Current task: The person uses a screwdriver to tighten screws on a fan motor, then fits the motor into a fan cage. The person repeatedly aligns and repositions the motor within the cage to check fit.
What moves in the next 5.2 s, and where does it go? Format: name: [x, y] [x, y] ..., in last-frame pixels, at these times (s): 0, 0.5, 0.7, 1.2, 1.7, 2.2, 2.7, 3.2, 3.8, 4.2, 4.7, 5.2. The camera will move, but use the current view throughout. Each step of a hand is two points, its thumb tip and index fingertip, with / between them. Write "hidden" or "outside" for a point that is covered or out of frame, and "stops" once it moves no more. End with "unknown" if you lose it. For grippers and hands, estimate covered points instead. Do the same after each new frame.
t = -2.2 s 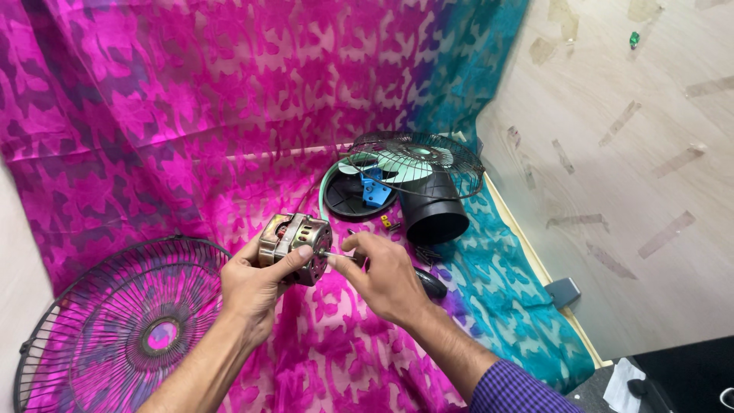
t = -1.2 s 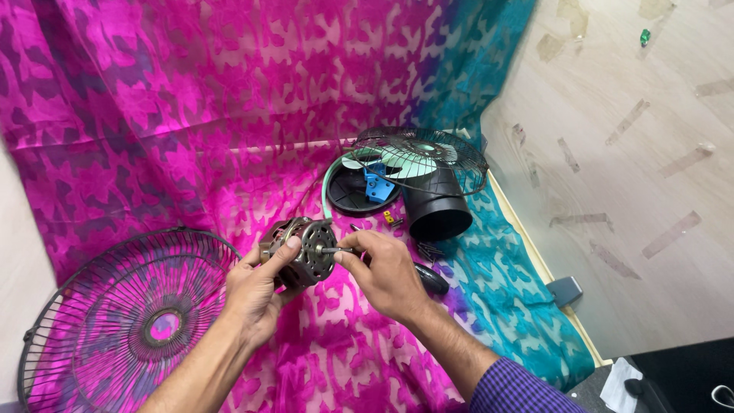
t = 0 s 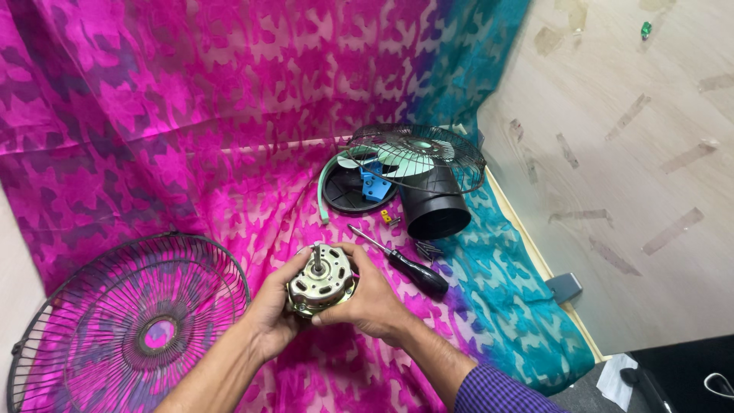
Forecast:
black wire fan cage with slotted mounting ring: [414, 155] [414, 155] [414, 155] [414, 155] [414, 155] [414, 155] [414, 155] [414, 155] [414, 155] [420, 149] [429, 136] [396, 96]
left hand: [304, 251]/[327, 262] [304, 253]/[326, 261] [306, 251]/[325, 258] [306, 253]/[325, 259] [271, 242]/[312, 264] [319, 260]/[299, 248] [296, 257]/[304, 258] [214, 304]/[201, 291] [257, 289]/[241, 265] [284, 258]/[279, 242] [278, 248]/[280, 236] [264, 185]/[273, 174]
right hand: [315, 323]/[328, 247] [316, 323]/[327, 246] [316, 323]/[328, 246] [323, 321]/[330, 247] [321, 317]/[335, 248] [319, 314]/[334, 248] [317, 320]/[333, 256] [316, 319]/[331, 252] [398, 186]/[390, 189] [409, 178]/[414, 174] [411, 179]/[417, 165] [386, 194]/[375, 183]

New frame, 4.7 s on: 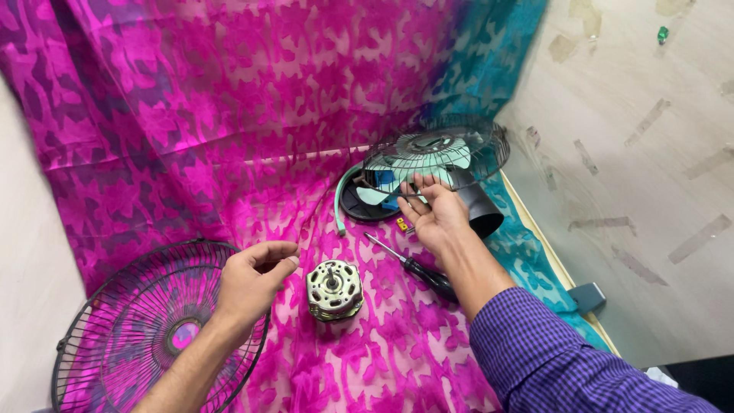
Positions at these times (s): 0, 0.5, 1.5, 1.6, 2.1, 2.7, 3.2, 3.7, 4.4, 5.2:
black wire fan cage with slotted mounting ring: [436, 151] [391, 116] [310, 252] [311, 257] [319, 263] [327, 288] [334, 287] [328, 294] [328, 286] [327, 294]
left hand: [293, 260]/[295, 248] [279, 200]/[288, 189] [198, 261]/[264, 233] [203, 270]/[264, 239] [206, 279]/[267, 256] [241, 306]/[276, 288] [259, 302]/[270, 300] [246, 305]/[239, 291] [245, 287]/[232, 269] [253, 263]/[248, 243]
right hand: [423, 193]/[429, 179] [396, 208]/[385, 197] [428, 224]/[396, 213] [424, 225]/[392, 220] [432, 220]/[409, 215] [423, 244]/[401, 244] [428, 246]/[407, 244] [429, 262]/[410, 260] [424, 255]/[404, 265] [424, 256]/[418, 252]

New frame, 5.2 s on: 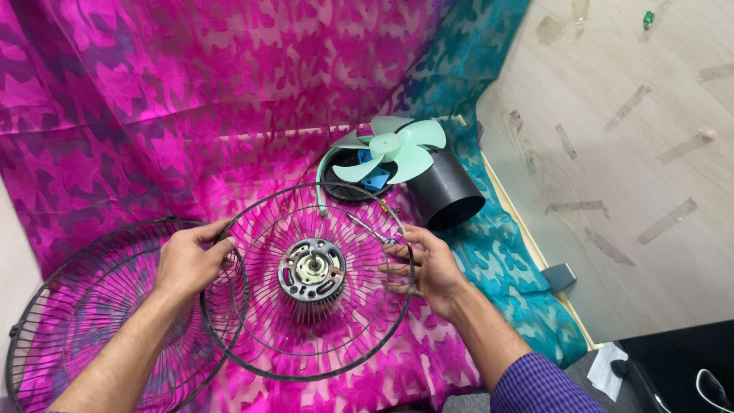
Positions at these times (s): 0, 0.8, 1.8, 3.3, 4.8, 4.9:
left hand: [233, 241]/[227, 220] [232, 282]/[222, 244] [236, 310]/[206, 260] [247, 270]/[221, 223] [250, 317]/[226, 286] [247, 315]/[229, 294]
right hand: [408, 234]/[402, 230] [396, 233]/[385, 226] [391, 222]/[387, 206] [343, 282]/[330, 264] [339, 283]/[330, 243] [339, 282]/[330, 245]

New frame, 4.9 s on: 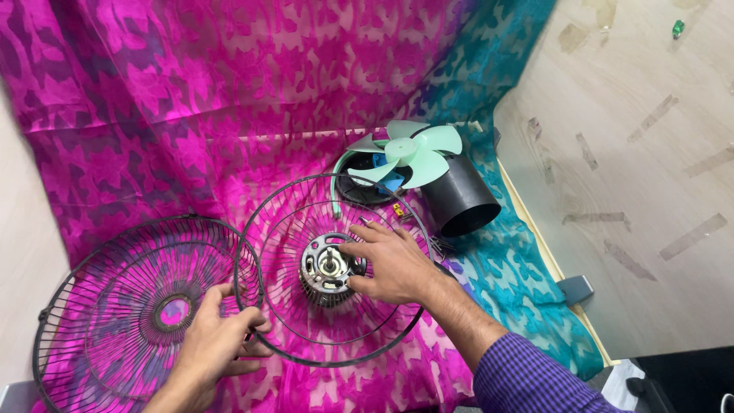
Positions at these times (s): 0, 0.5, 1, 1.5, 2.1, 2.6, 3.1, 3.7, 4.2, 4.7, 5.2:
left hand: [260, 315]/[242, 292] [258, 310]/[229, 279] [256, 306]/[239, 275] [244, 282]/[234, 246] [245, 250]/[237, 230] [241, 251]/[233, 235] [242, 254]/[233, 234] [256, 268]/[242, 235] [241, 265]/[233, 219] [236, 278]/[212, 259] [272, 283]/[273, 227]
right hand: [352, 285]/[343, 247] [353, 289]/[343, 242] [352, 292]/[356, 232] [350, 288]/[358, 238] [350, 283]/[360, 242] [354, 282]/[358, 246] [355, 280]/[357, 241] [348, 276]/[354, 235] [369, 276]/[345, 241] [346, 288]/[340, 242] [344, 288]/[342, 234]

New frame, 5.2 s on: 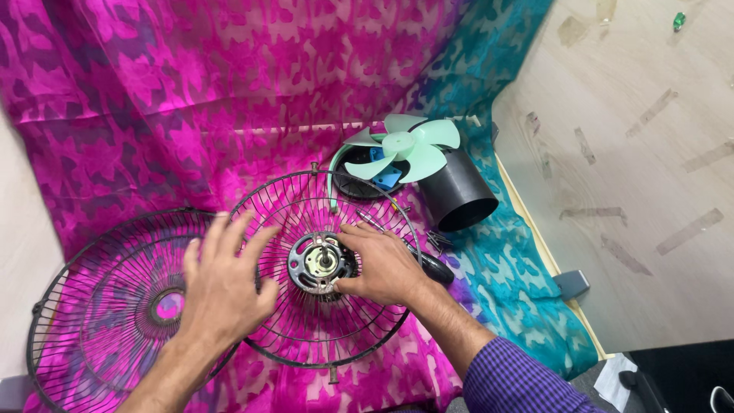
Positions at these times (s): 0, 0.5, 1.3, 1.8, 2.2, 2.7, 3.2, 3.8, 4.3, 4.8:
left hand: [268, 281]/[268, 224] [311, 309]/[296, 258] [319, 302]/[297, 251] [319, 302]/[294, 250] [318, 299]/[293, 249] [314, 304]/[291, 254] [315, 303]/[293, 253] [315, 307]/[294, 260] [316, 306]/[292, 255] [316, 304]/[290, 252]
right hand: [340, 286]/[339, 231] [352, 278]/[336, 233] [355, 272]/[339, 230] [355, 272]/[339, 231] [354, 271]/[339, 230] [352, 282]/[339, 236] [349, 284]/[341, 236] [351, 286]/[339, 236] [351, 285]/[344, 230] [353, 284]/[345, 218]

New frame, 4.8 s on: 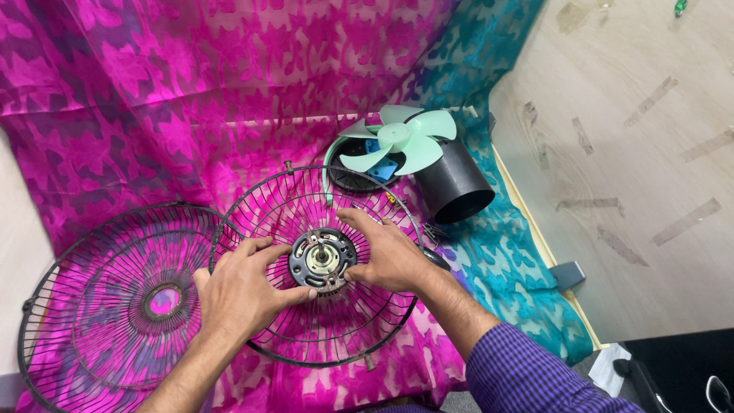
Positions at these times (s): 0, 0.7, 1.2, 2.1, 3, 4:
metal fan motor: [322, 263] [322, 263] [322, 263] [322, 263] [325, 260] [385, 220]
black wire fan cage with slotted mounting ring: [322, 259] [320, 259] [318, 259] [317, 247] [215, 187] [294, 210]
left hand: [312, 298]/[284, 246] [285, 294]/[265, 255] [309, 302]/[292, 238] [227, 269]/[231, 257] [130, 239]/[116, 222] [215, 262]/[203, 232]
right hand: [348, 277]/[339, 210] [356, 261]/[352, 227] [348, 268]/[344, 227] [387, 192]/[383, 177] [325, 244]/[324, 244] [426, 175]/[358, 188]

